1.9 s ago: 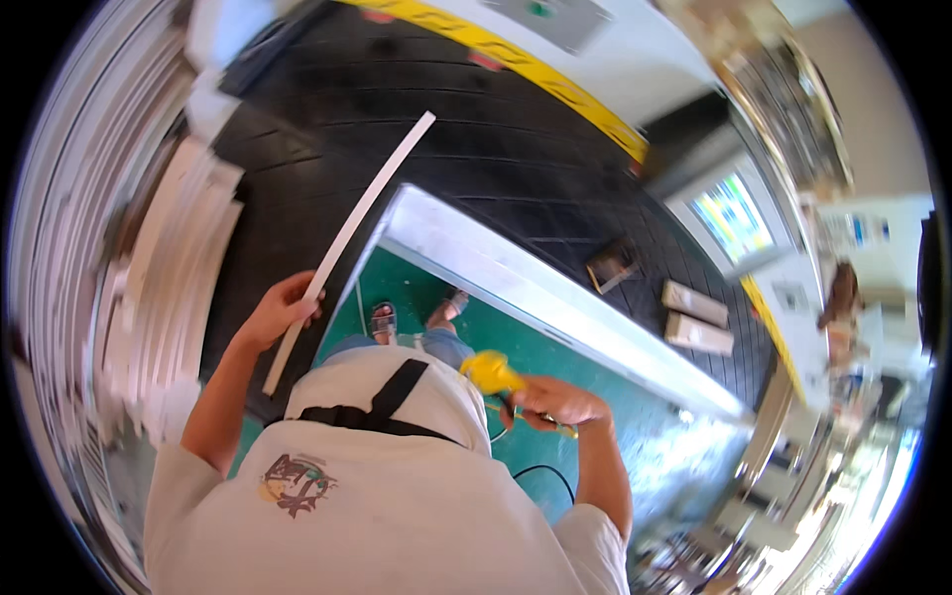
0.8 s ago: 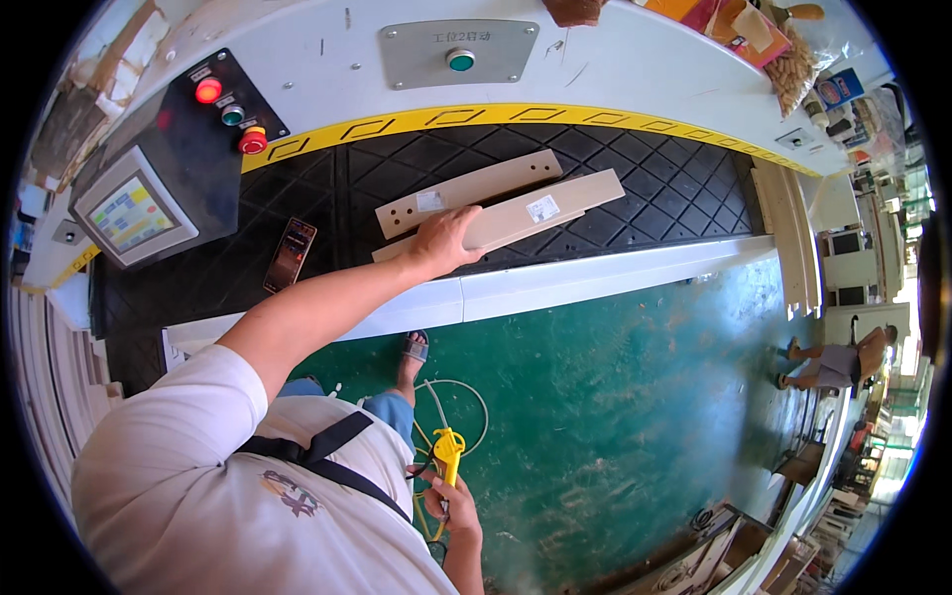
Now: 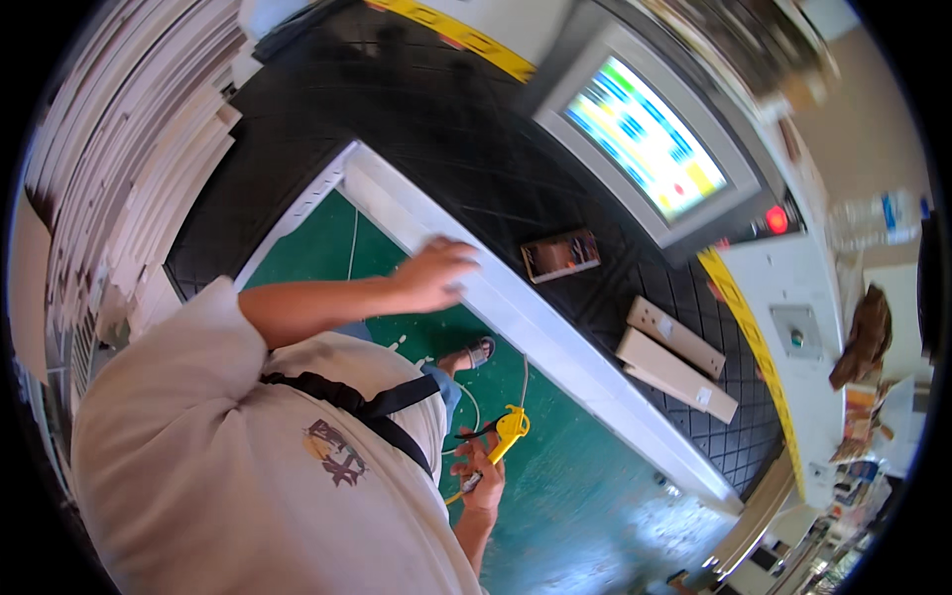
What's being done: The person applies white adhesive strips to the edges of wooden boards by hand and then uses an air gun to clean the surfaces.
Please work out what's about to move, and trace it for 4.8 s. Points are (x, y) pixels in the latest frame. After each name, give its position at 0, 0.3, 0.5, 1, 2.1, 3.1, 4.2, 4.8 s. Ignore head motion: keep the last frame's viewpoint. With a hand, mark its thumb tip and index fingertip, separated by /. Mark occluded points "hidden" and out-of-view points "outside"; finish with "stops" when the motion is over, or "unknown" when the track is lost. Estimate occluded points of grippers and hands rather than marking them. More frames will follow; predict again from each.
yellow air gun: (509, 431) (390, 311) (320, 252) (260, 244) (216, 259) (342, 119) (187, 316) (187, 316)
light wooden board with label: (159, 160) (159, 160) (166, 165) (244, 192) (269, 204) (280, 201) (278, 188) (276, 185)
left hand: (460, 286)/(478, 263) (167, 158)/(149, 140) (160, 193)/(150, 176) (228, 229)/(218, 201) (222, 276)/(201, 243) (210, 255)/(233, 272) (215, 230)/(211, 246) (318, 166)/(321, 136)
right hand: (477, 452)/(484, 423) (370, 362)/(373, 319) (317, 304)/(322, 269) (265, 252)/(281, 262) (216, 276)/(240, 260) (348, 145)/(362, 153) (275, 177)/(279, 164) outside

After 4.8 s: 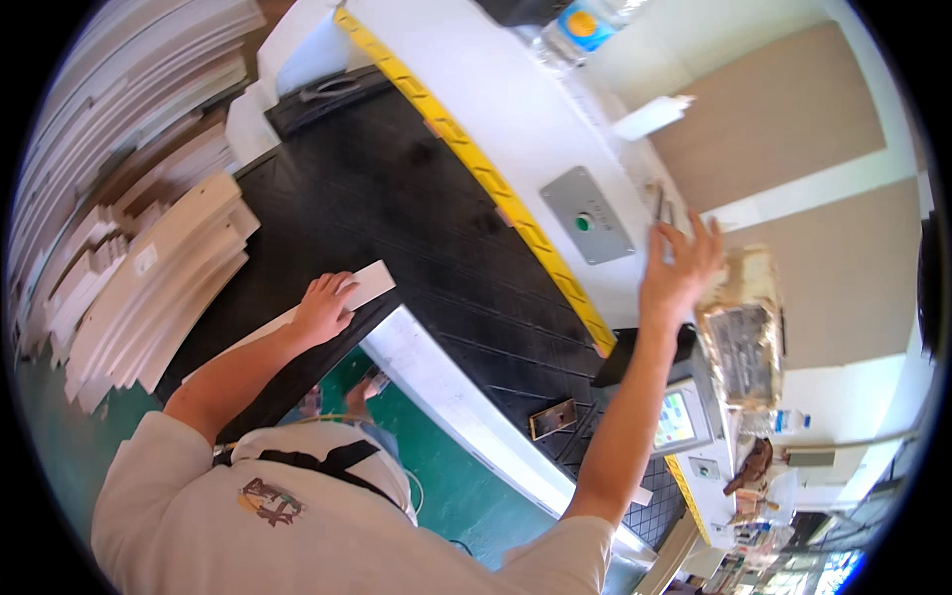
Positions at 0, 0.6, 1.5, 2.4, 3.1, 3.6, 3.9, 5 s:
light wooden board with label: (292, 321) (281, 343) (283, 343) (303, 327) (295, 338) stops
small thin metal blade: (665, 213) (412, 329) (395, 309) (363, 372) (400, 311) stops
left hand: (346, 313)/(354, 282) (335, 338)/(341, 299) (336, 337)/(343, 299) (342, 330)/(347, 295) (331, 341)/(336, 301) stops
right hand: (660, 230)/(667, 223) (408, 309)/(403, 309) (397, 308)/(398, 306) (362, 359)/(360, 358) (407, 316)/(406, 314) stops

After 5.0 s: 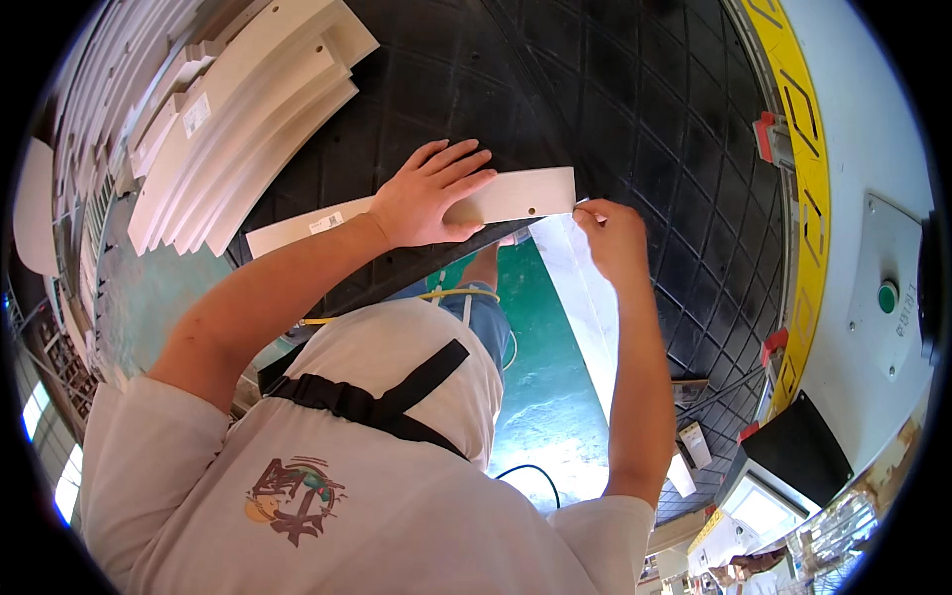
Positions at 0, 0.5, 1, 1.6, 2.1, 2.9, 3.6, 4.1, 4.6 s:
light wooden board with label: (415, 208) (393, 224) (343, 272) (320, 267) (323, 376) (501, 494) (611, 492) (640, 491) (665, 479)
small thin metal blade: (580, 205) (624, 274) hidden hidden hidden hidden hidden hidden hidden
left hand: (473, 219)/(494, 171) (472, 219)/(492, 171) (487, 209)/(499, 159) (298, 256)/(279, 215) (310, 295)/(295, 248) (406, 340)/(412, 328) (286, 306)/(287, 290) (421, 306)/(432, 293) (523, 355)/(520, 329)
right hand: (582, 210)/(582, 208) (606, 261)/(611, 255) unknown

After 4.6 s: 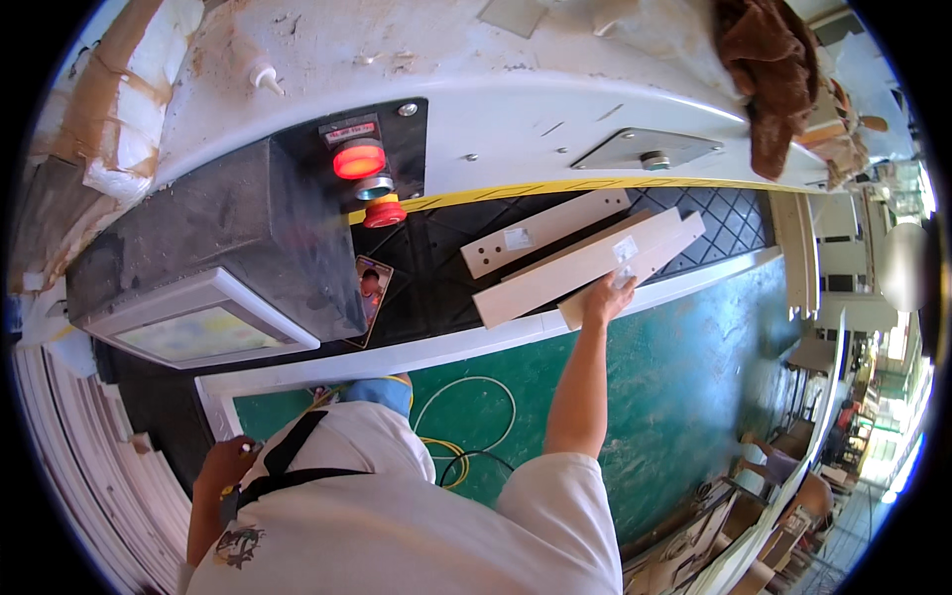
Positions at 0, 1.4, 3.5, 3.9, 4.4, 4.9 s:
yellow air gun: hidden (218, 501) (206, 547) (205, 549) (177, 519) (137, 447)
light wooden board with label: (162, 504) (162, 504) (201, 465) (208, 448) stops
left hand: (257, 452)/(252, 442) (184, 517)/(169, 517) (238, 513)/(218, 508) (232, 509)/(250, 502) stops
right hand: (611, 268)/(636, 275) (257, 494)/(248, 479) (229, 528)/(233, 504) (232, 530)/(231, 506) (207, 477)/(212, 456) (166, 380)/(180, 371)

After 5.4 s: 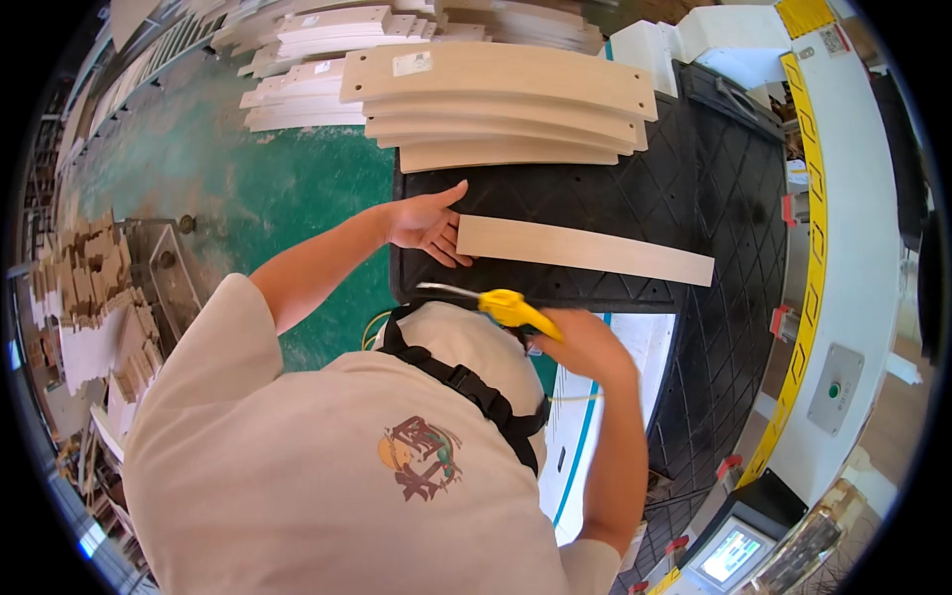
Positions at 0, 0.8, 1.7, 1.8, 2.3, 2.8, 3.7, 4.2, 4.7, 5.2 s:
yellow air gun: (510, 309) hidden (540, 324) stops
light wooden board with label: (586, 248) (605, 241) (680, 313) stops
small thin metal blade: hidden (854, 450) (749, 448) (733, 446) (685, 432) (715, 473) (684, 462) (635, 475) (627, 457) (612, 433)
small metal hand tool: hidden hidden hidden hidden (758, 424) (713, 435) (673, 445) (637, 454) hidden hidden
left hand: (466, 186)/(478, 238) (577, 242)/(600, 219) (859, 414)/(865, 403) (865, 407)/(872, 397) (757, 423)/(765, 418) (703, 437)/(717, 430) (667, 442)/(680, 443) (624, 460)/(639, 452) (875, 407)/(878, 398) (874, 388)/(878, 389)
right hand: (535, 335)/(534, 320) (829, 472)/(835, 476) (773, 471)/(777, 474) (730, 432)/(736, 432) (684, 432)/(684, 418) (708, 461)/(717, 463) (672, 462)/(678, 469) (625, 485)/(621, 481) (625, 448)/(619, 443) (613, 442)/(606, 443)

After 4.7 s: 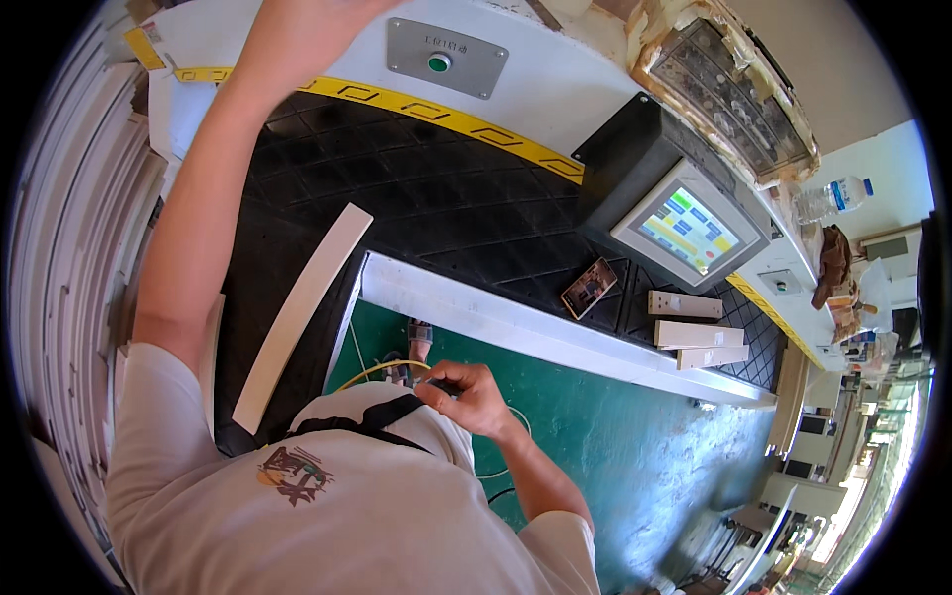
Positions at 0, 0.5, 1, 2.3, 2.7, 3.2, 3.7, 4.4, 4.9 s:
light wooden board with label: (296, 314) (296, 314) (287, 292) (304, 305) (304, 308) (305, 308) (301, 306) (298, 306) (276, 332)
small thin metal blade: (436, 385) (428, 378) (417, 264) (388, 225) (398, 223) (404, 221) (389, 226) (393, 273) (397, 316)
left hand: outside outside (335, 259)/(327, 225) (322, 322)/(309, 284) (322, 322)/(310, 286) (323, 322)/(310, 286) (323, 322)/(310, 285) (323, 319)/(310, 282) (338, 294)/(316, 264)
right hand: (419, 388)/(423, 386) (443, 376)/(447, 381) (417, 255)/(411, 253) (391, 223)/(391, 223) (392, 215)/(396, 217) (396, 211)/(400, 211) (392, 225)/(393, 223) (394, 216)/(399, 216) (377, 303)/(386, 306)

